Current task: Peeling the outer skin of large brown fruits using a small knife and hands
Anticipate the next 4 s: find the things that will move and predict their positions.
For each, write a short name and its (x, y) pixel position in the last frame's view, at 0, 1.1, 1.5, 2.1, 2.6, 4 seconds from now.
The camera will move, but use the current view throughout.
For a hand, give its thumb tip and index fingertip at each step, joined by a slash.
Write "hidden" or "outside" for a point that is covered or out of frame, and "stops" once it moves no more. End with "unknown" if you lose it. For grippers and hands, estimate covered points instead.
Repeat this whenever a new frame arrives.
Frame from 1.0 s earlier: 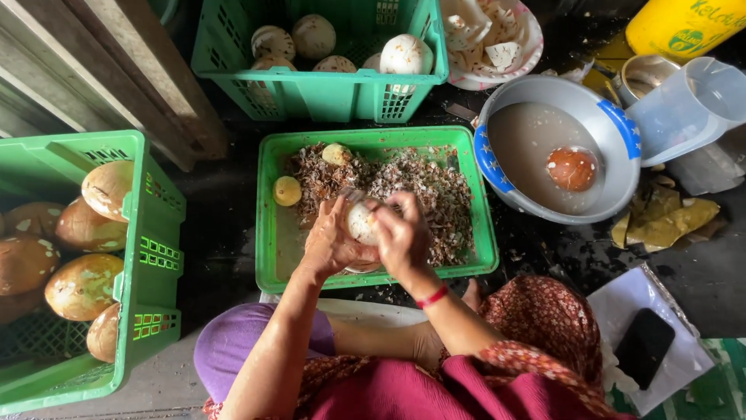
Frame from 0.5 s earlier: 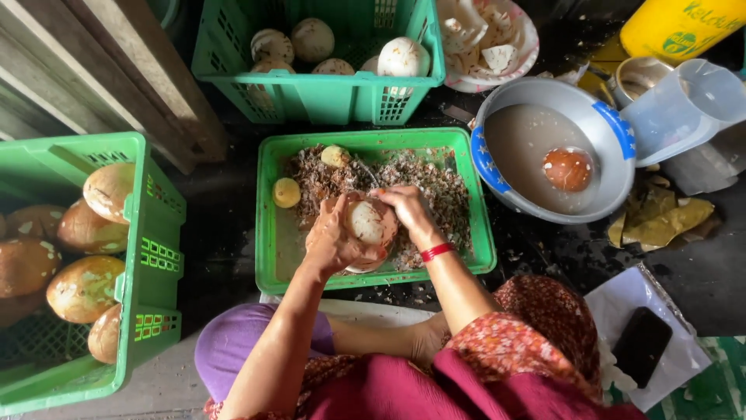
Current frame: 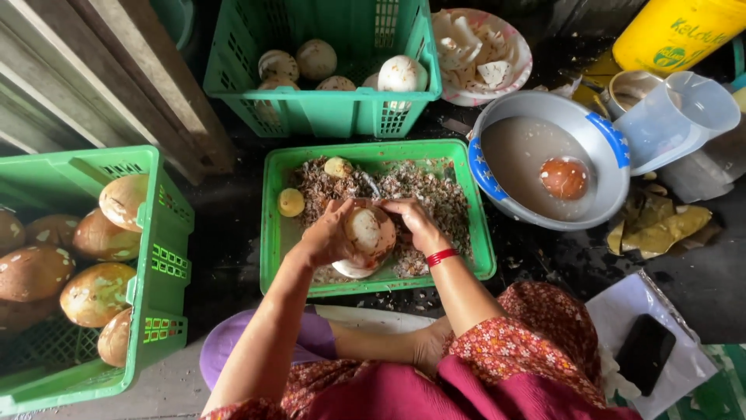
small peeling knife: (373, 188) (371, 192) (368, 178) (366, 194) (369, 188) (403, 198)
left hand: (368, 267)/(365, 204) (363, 239)/(359, 177) (372, 253)/(352, 188) (373, 247)/(351, 196) (374, 258)/(354, 194) (393, 262)/(368, 193)
right hand: (379, 202)/(376, 206) (365, 188)/(371, 194) (370, 193)/(372, 199) (364, 199)/(366, 206) (363, 204)/(369, 204) (402, 210)/(393, 210)

